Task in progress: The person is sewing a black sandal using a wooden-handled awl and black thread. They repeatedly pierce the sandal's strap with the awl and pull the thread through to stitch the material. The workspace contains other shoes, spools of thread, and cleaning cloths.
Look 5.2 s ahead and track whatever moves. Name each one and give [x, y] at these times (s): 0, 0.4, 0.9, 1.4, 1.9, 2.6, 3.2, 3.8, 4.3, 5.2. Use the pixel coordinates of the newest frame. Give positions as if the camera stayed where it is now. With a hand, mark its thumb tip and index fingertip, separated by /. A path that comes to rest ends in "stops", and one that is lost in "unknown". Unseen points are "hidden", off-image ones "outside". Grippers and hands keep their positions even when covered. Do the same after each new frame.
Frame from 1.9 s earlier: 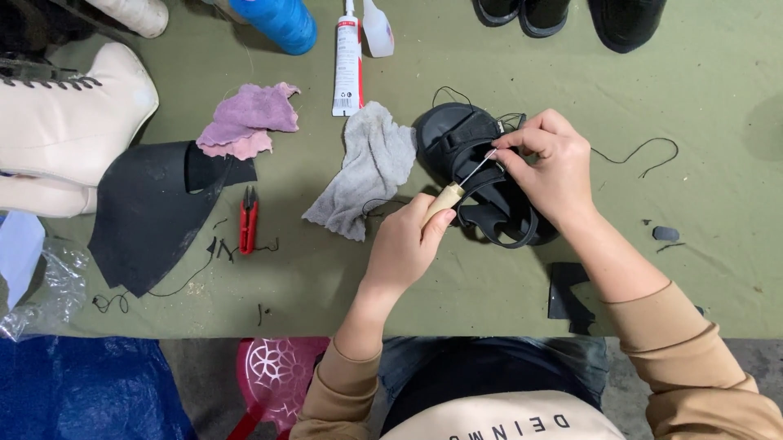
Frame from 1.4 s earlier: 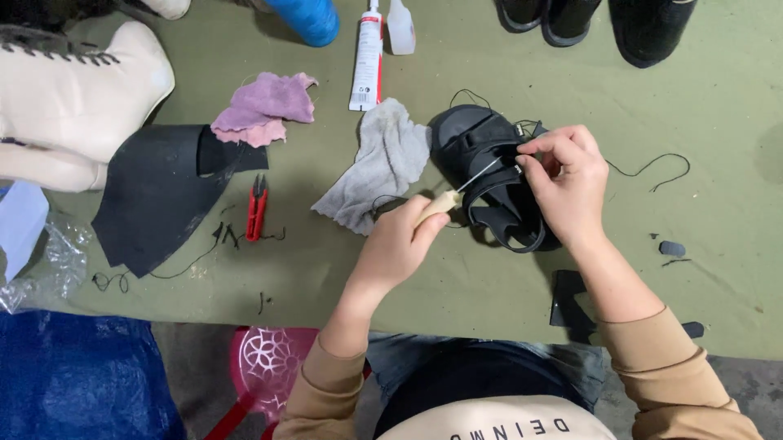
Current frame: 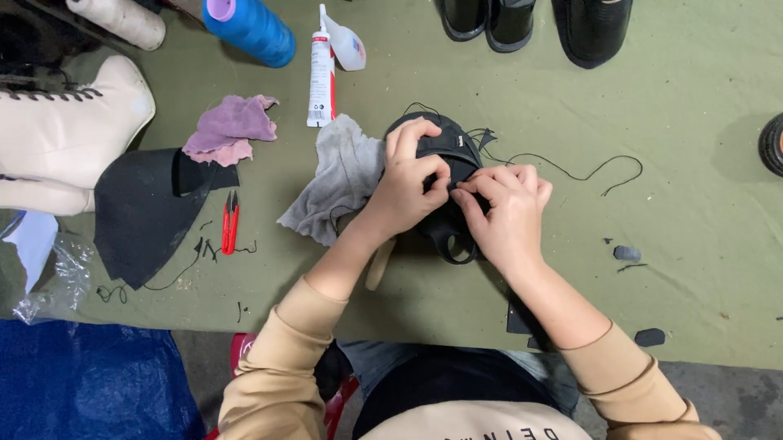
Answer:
black sandal: [445, 183] [438, 192] [423, 194] [422, 195] [426, 194] [428, 196] [426, 195] [430, 198] [432, 197] [433, 190]
long black thread: [568, 172] [565, 179] [545, 139] [545, 138] [554, 137] [549, 143] [550, 144] [551, 147] [549, 148] [552, 139]
left hand: [443, 173]/[434, 183] [440, 196]/[429, 199] [391, 119]/[406, 115] [416, 91]/[406, 104] [403, 108]/[417, 122] [404, 149]/[416, 152] [414, 149]/[424, 150] [414, 133]/[423, 143] [417, 126]/[420, 140] [419, 182]/[417, 191]
right hand: [459, 189]/[461, 191] [457, 189]/[461, 191] [444, 178]/[442, 182] [459, 182]/[462, 187] [478, 187]/[450, 176] [440, 183]/[436, 164] [425, 170]/[436, 162] [445, 165]/[447, 169] [459, 161]/[460, 162] [463, 204]/[461, 186]

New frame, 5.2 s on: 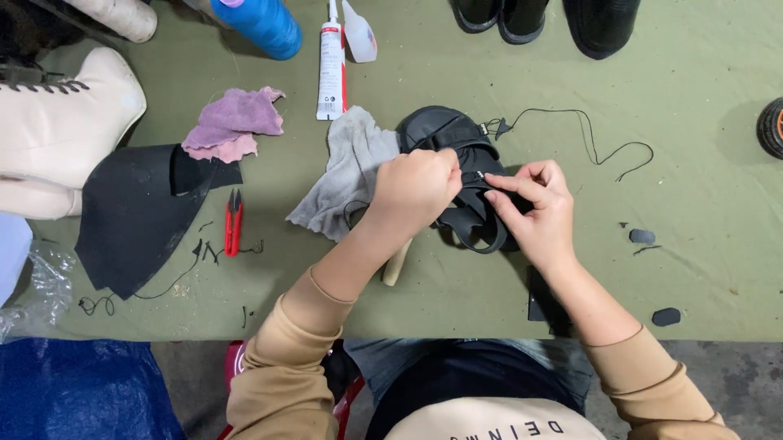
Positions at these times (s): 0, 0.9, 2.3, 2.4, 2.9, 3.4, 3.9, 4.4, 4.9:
long black thread: [585, 122] [568, 134] [564, 138] [564, 136] [568, 136] [562, 133] [495, 148] [501, 161] [503, 131]
left hand: [449, 169]/[445, 180] [451, 135]/[457, 145] [441, 186]/[446, 193] [444, 178]/[451, 180] [464, 166]/[471, 165] [463, 175]/[466, 175] [437, 154]/[445, 138] [457, 172]/[461, 157] [446, 211]/[446, 217]
right hand: [491, 192]/[490, 173] [482, 195]/[483, 179] [486, 184]/[488, 182] [484, 184]/[486, 181] [469, 189]/[471, 182] [472, 176]/[483, 140] [506, 155]/[509, 157] [519, 174]/[517, 177] [516, 130]/[507, 137]

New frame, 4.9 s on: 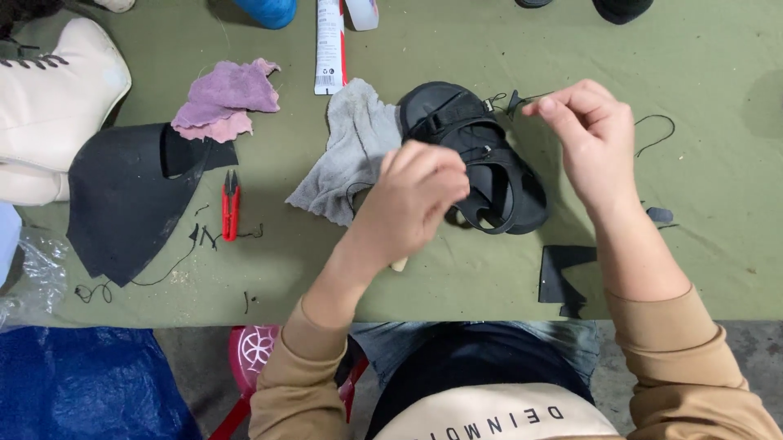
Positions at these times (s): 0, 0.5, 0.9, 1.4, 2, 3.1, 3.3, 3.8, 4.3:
black sandal: [475, 156] [457, 152] [462, 155] [464, 156] [466, 155] [473, 155] [475, 154] [466, 158] [487, 162]
long black thread: [524, 103] [523, 101] [502, 124] [508, 123] [518, 134] [512, 109] [510, 123] [502, 129] [517, 108]
left hand: [464, 191]/[463, 198] [526, 232]/[517, 238] [523, 229]/[515, 239] [514, 224]/[519, 236] [514, 226]/[521, 234] [530, 224]/[533, 235] [524, 222]/[533, 231] [528, 221]/[535, 228] [470, 151]/[484, 131]
right hand: [539, 101]/[528, 109] [471, 148]/[486, 143] [500, 127]/[492, 137] [510, 128]/[514, 113] [509, 155]/[519, 138] [512, 140]/[512, 98] [505, 141]/[497, 114] [505, 157]/[496, 89] [529, 150]/[525, 76]

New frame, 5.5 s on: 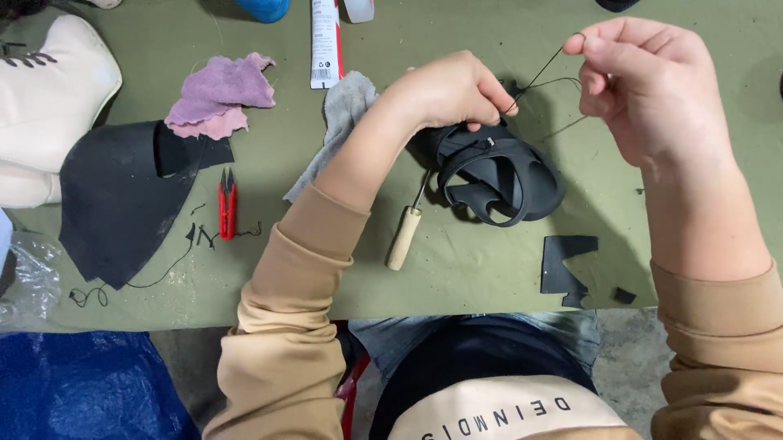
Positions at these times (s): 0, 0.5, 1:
black sandal: [489, 161] [474, 152] [482, 148]
long black thread: [541, 71] [496, 72] hidden
left hand: [489, 116]/[509, 118] [513, 22]/[485, 40] unknown
right hand: [584, 44]/[570, 51] [501, 179]/[533, 135] [542, 116]/[541, 84]

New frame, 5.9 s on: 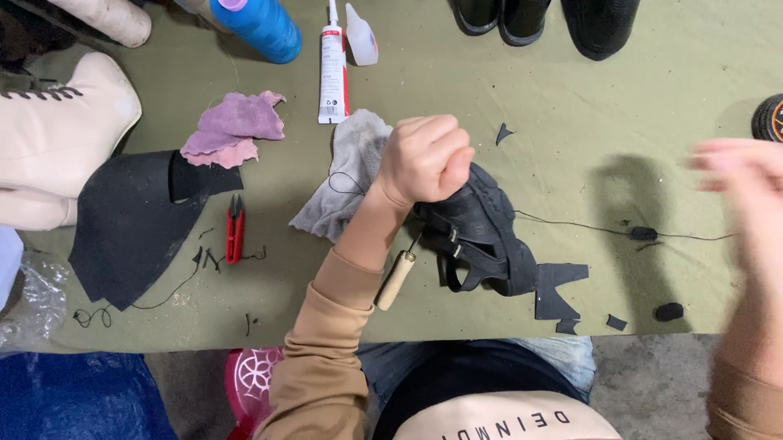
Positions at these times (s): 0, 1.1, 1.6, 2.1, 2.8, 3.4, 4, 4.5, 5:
black sandal: [475, 226] [495, 240] [496, 237] [490, 235] [476, 223] [469, 225] [481, 182] [477, 169] [484, 172]
long black thread: [575, 225] [730, 239] [722, 241] [717, 242] [693, 240] [613, 237] [667, 235] [562, 127] [606, 142]
left hand: [462, 142]/[442, 161] [534, 151]/[496, 170] [529, 148]/[493, 168] [516, 145]/[481, 165] [458, 143]/[444, 157] [450, 151]/[438, 163] [459, 83]/[436, 111] [449, 150]/[449, 162] [453, 166]/[467, 176]

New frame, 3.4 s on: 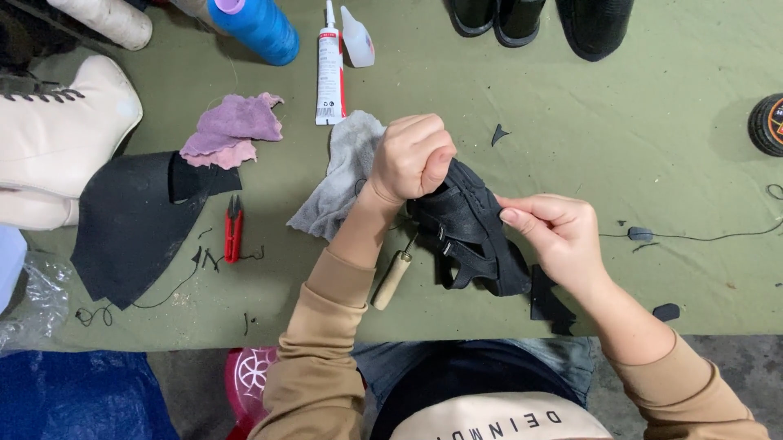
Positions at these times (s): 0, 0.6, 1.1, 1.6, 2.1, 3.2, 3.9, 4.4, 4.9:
black sandal: [467, 224] [481, 181] [475, 168] [484, 171] [478, 166] [464, 165] stops
wooden-handled awl: [396, 270] [396, 270] [396, 270] hidden hidden [396, 274] [417, 182] [429, 158] [435, 155]
long black thread: [612, 236] [667, 235] [562, 127] [606, 142] [607, 145] [515, 138] [573, 137] stops
left hand: [448, 149]/[437, 162] [459, 82]/[436, 110] [448, 149]/[448, 161] [453, 166]/[466, 175] [471, 175]/[465, 181] [417, 295]/[392, 242] [415, 196]/[402, 196] [433, 172]/[415, 170] [433, 167]/[416, 171]
right hand: [504, 213]/[495, 209] [509, 157]/[515, 137] [616, 127]/[622, 111] [496, 137]/[497, 139] [499, 130]/[504, 145] [529, 136]/[517, 125] [475, 191]/[474, 162] [475, 194]/[484, 138] [475, 195]/[485, 142]

